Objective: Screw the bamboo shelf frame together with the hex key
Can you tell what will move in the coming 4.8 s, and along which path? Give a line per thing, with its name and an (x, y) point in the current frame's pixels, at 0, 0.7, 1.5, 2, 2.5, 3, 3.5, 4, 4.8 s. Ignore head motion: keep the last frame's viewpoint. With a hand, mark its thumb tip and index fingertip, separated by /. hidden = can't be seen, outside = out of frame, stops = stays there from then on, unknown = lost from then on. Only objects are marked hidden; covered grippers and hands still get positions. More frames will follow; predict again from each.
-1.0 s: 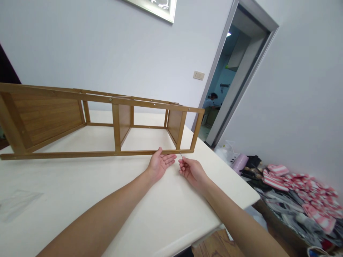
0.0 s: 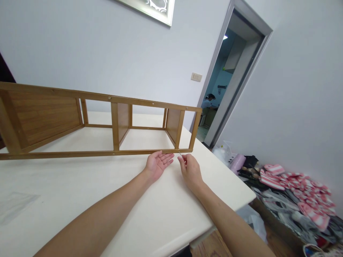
left hand: (163, 152)/(167, 151) (154, 145)/(167, 150) stops

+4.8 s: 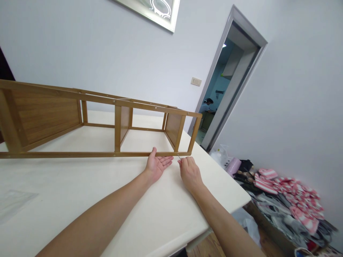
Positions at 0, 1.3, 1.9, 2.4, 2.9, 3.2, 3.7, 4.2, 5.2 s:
small metal hex key: (180, 158) (187, 158) (185, 155) hidden hidden hidden hidden hidden hidden
left hand: (155, 147)/(166, 153) (156, 147)/(166, 152) (166, 156)/(166, 157) (165, 157)/(166, 157) (165, 157)/(166, 157) (166, 157)/(166, 157) (166, 156)/(166, 157) (166, 155)/(166, 157) (165, 153)/(166, 155)
right hand: (180, 162)/(180, 166) (189, 160)/(187, 161) (189, 160)/(183, 155) (185, 159)/(181, 157) (183, 159)/(179, 156) (184, 158)/(179, 156) (186, 159)/(178, 156) (184, 157)/(178, 156) (182, 158)/(182, 159)

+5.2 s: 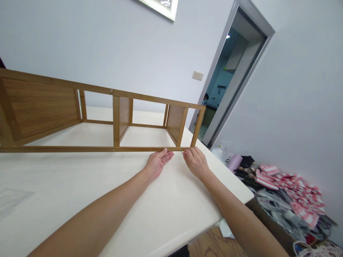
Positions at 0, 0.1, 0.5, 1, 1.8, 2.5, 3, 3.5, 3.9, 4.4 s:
bamboo shelf frame: (123, 118) (123, 119) (123, 118) (123, 115) (125, 124) (125, 125) (126, 125) (126, 124) (130, 123) (131, 123)
small metal hex key: hidden hidden hidden hidden (179, 153) hidden hidden (209, 117) stops
left hand: (166, 148)/(168, 150) (166, 148)/(168, 150) (166, 147)/(167, 149) (161, 143)/(166, 148) (166, 153)/(170, 155) (166, 148)/(167, 150) (168, 157)/(168, 158) (168, 156)/(168, 158) (185, 142)/(186, 142) (195, 120)/(184, 122)
right hand: (184, 153)/(184, 155) (184, 153)/(184, 155) (184, 153)/(184, 154) (184, 152)/(180, 152) (182, 154)/(178, 154) (181, 155)/(179, 156) (184, 154)/(181, 155) (214, 118)/(211, 116) (212, 123)/(212, 120) (209, 125)/(208, 121)

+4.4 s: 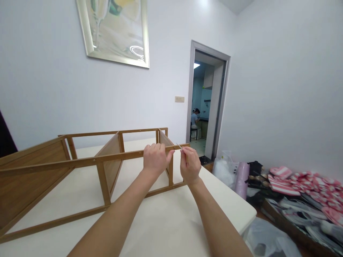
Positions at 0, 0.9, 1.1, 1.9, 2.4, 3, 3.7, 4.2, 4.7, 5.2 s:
left hand: (172, 149)/(164, 152) (173, 149)/(165, 151) (173, 149)/(165, 152) (173, 149)/(165, 152) (173, 149)/(165, 152) (173, 148)/(165, 152) (172, 148)/(164, 151) (173, 148)/(164, 151) (166, 156)/(173, 139) (166, 156)/(173, 141)
right hand: (183, 153)/(181, 150) (181, 154)/(178, 151) (180, 155)/(177, 151) (177, 158)/(174, 154) (180, 153)/(181, 151) (178, 154)/(180, 160) (184, 151)/(181, 155) (179, 155)/(177, 153) stops

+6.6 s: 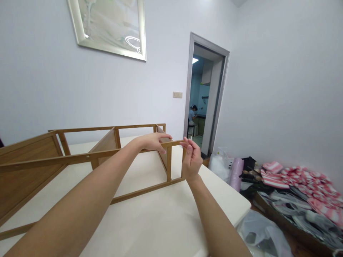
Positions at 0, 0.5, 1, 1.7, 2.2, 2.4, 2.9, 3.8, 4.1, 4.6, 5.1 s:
bamboo shelf frame: (105, 167) (104, 166) (103, 166) (104, 167) (103, 166) (103, 167) (103, 166) (104, 167) (102, 168) (101, 162) (115, 161)
small metal hex key: (191, 139) (184, 145) (177, 145) (175, 143) (174, 142) (174, 144) (174, 146) (174, 146) (177, 145) (149, 146) (159, 142)
left hand: (165, 153)/(172, 139) (164, 154)/(172, 139) (164, 154)/(172, 139) (164, 154)/(171, 139) (164, 153)/(172, 138) (164, 154)/(172, 139) (164, 154)/(172, 139) (164, 154)/(171, 138) (166, 151)/(169, 137) (76, 144)/(79, 142) (87, 157)/(85, 156)
right hand: (189, 148)/(188, 140) (183, 146)/(184, 147) (180, 148)/(178, 143) (179, 149)/(173, 143) (179, 147)/(172, 142) (177, 147)/(176, 141) (176, 147)/(177, 145) (177, 147)/(175, 146) (180, 147)/(178, 145) (151, 150)/(148, 150) (161, 143)/(159, 144)

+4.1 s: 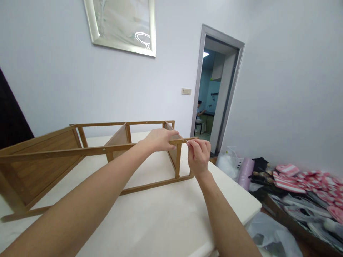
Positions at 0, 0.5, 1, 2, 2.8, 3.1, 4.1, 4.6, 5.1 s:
bamboo shelf frame: (117, 161) (118, 155) (129, 155) (135, 156) stops
small metal hex key: (187, 142) (160, 142) (170, 138) (147, 149) (142, 152) (142, 151) (141, 156) stops
left hand: (176, 148)/(179, 134) (96, 138)/(97, 136) (104, 150)/(102, 149) (138, 149)/(142, 140) (142, 150)/(142, 142) (141, 150)/(142, 142) (136, 151)/(143, 142) stops
right hand: (190, 144)/(188, 143) (162, 146)/(159, 146) (171, 139)/(169, 141) (152, 148)/(150, 144) (148, 159)/(140, 155) (147, 160)/(139, 155) (144, 163)/(138, 160) (144, 155)/(139, 156) (148, 159)/(142, 154)

